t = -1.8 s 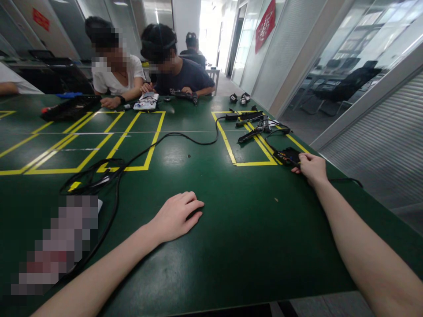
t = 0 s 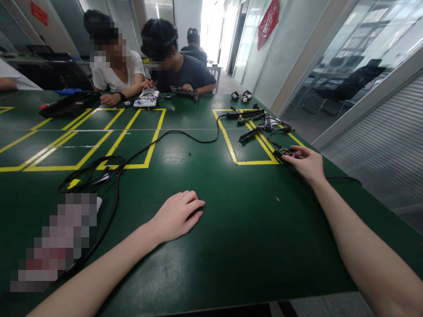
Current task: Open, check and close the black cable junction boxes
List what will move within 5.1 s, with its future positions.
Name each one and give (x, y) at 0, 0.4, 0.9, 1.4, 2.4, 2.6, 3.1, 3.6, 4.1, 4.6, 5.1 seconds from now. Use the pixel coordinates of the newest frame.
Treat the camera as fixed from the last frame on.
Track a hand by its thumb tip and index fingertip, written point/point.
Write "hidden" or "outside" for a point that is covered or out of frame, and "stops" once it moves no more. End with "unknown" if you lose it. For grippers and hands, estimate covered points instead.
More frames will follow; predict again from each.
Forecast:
green circuit board with black power cable: (290, 152) (293, 152) (300, 154) (279, 158) (213, 208) (213, 207) (211, 201) (215, 195) (209, 191) stops
black junction box base shell: (282, 158) (281, 157) (285, 159) (270, 162) (213, 221) (212, 220) (212, 217) (210, 211) (209, 208) (209, 205) (210, 204)
black junction box cover shell: (286, 154) (287, 154) (288, 154) (272, 156) (210, 196) (208, 195) (204, 184) (201, 182) (203, 180) (204, 177) (204, 176)
left hand: (199, 211)/(204, 206) (200, 212)/(204, 207) (200, 211)/(204, 207) (199, 212)/(203, 207) (207, 218)/(207, 206) (202, 212)/(204, 202) (201, 218)/(203, 187) (199, 208)/(196, 187) (199, 207)/(198, 184) (199, 204)/(200, 184) (191, 192)/(197, 187)
right hand: (282, 155)/(285, 150) (285, 154)/(295, 152) (292, 155)/(295, 154) (269, 162)/(273, 160) (216, 214)/(210, 206) (215, 213)/(210, 205) (213, 210)/(214, 193) (222, 204)/(224, 195) (218, 207)/(215, 188) (215, 202)/(210, 180) (218, 202)/(209, 181)

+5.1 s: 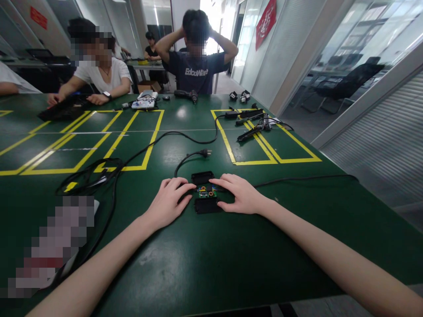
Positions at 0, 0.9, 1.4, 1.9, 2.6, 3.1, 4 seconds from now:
green circuit board with black power cable: (207, 192) (204, 189) (206, 205) (204, 194) stops
black junction box base shell: (208, 206) (207, 208) (207, 208) (205, 199) stops
left hand: (189, 194)/(195, 189) (188, 190)/(188, 192) (188, 203)/(188, 207) (188, 193)/(189, 197) (188, 193)/(190, 195) (189, 194)/(191, 196) (189, 195)/(196, 193)
right hand: (217, 203)/(208, 182) (221, 189)/(216, 188) (221, 201)/(220, 203) (220, 192)/(215, 192) stops

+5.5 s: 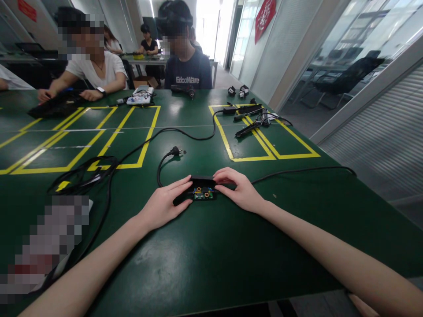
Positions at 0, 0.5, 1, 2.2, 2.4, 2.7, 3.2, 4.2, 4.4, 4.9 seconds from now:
black junction box base shell: (204, 198) (204, 198) (204, 198) (203, 199) (203, 199) (204, 199) (207, 203) stops
black junction box cover shell: (203, 182) (203, 182) (203, 181) (202, 190) (202, 191) (203, 192) (207, 195) (207, 200) stops
left hand: (190, 201)/(195, 182) (192, 202)/(194, 174) (192, 202)/(194, 175) (192, 202)/(193, 192) (193, 202)/(192, 195) (194, 202)/(194, 196) (197, 204)/(197, 198) (200, 205)/(201, 197) (201, 206)/(201, 197) (201, 206)/(204, 193)
right hand: (217, 186)/(213, 181) (214, 183)/(213, 178) (214, 184)/(213, 178) (214, 198)/(212, 194) (214, 199)/(211, 195) (215, 202)/(204, 191) (216, 204)/(206, 193) (210, 206)/(205, 199) (210, 207)/(205, 198) (207, 211)/(207, 198)

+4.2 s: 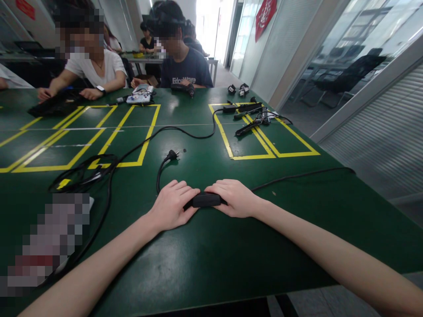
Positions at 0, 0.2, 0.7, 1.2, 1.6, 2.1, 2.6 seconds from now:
left hand: (200, 203)/(201, 194) (200, 203)/(201, 194) (201, 203)/(204, 191) (204, 205)/(208, 193) (202, 203)/(202, 191) (200, 202)/(203, 189) (194, 196)/(210, 187)

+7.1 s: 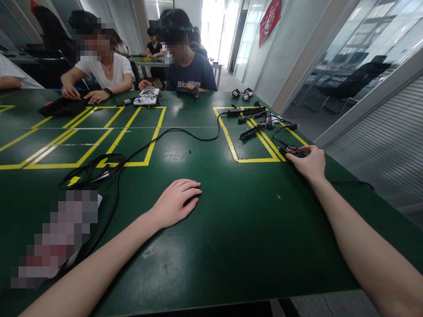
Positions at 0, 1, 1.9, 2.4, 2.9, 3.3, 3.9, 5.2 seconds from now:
green circuit board with black power cable: (295, 151) (285, 156) (212, 200) (209, 192) (208, 193) (207, 189) stops
black junction box base shell: (286, 155) (276, 158) (208, 213) (208, 213) (209, 211) (208, 202) stops
black junction box cover shell: (290, 150) (279, 153) (210, 188) (209, 178) (208, 179) (206, 176) (206, 175) (204, 173)
left hand: (197, 198)/(203, 195) (196, 198)/(203, 195) (201, 199)/(209, 196) (200, 192)/(204, 188) (197, 192)/(203, 189) (196, 191)/(204, 187) (197, 190)/(203, 185) (198, 192)/(200, 182)
right hand: (287, 154)/(296, 152) (277, 159)/(282, 156) (215, 207)/(207, 195) (215, 206)/(209, 178) (216, 204)/(206, 185) (217, 194)/(207, 183) (217, 193)/(215, 185) (217, 198)/(211, 175)

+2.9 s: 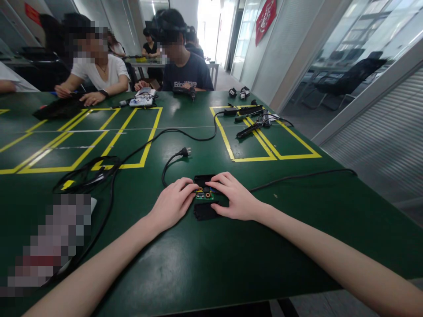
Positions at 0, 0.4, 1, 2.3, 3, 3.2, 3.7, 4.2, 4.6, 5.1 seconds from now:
green circuit board with black power cable: (204, 194) (203, 189) (203, 188) (203, 186) (203, 186) (203, 186) (203, 186) (203, 185) (202, 183) (202, 181)
black junction box base shell: (206, 211) (204, 202) (205, 202) (206, 201) (207, 199) stops
black junction box cover shell: (204, 180) (202, 177) (202, 175) (200, 174) (201, 173) stops
left hand: (193, 193)/(200, 189) (192, 192)/(201, 187) (193, 191)/(199, 185) (195, 193)/(196, 183) (195, 194)/(199, 180) (195, 192)/(198, 179) (194, 192)/(198, 177) (188, 185)/(191, 186) (188, 183)/(191, 185) (187, 182)/(188, 184)
right hand: (213, 205)/(202, 186) (213, 195)/(203, 183) (213, 194)/(211, 186) (213, 198)/(207, 175) (212, 192)/(209, 173) (213, 192)/(208, 173) (212, 191)/(209, 174) (216, 193)/(210, 176) (214, 189)/(211, 175) (220, 180)/(219, 183)

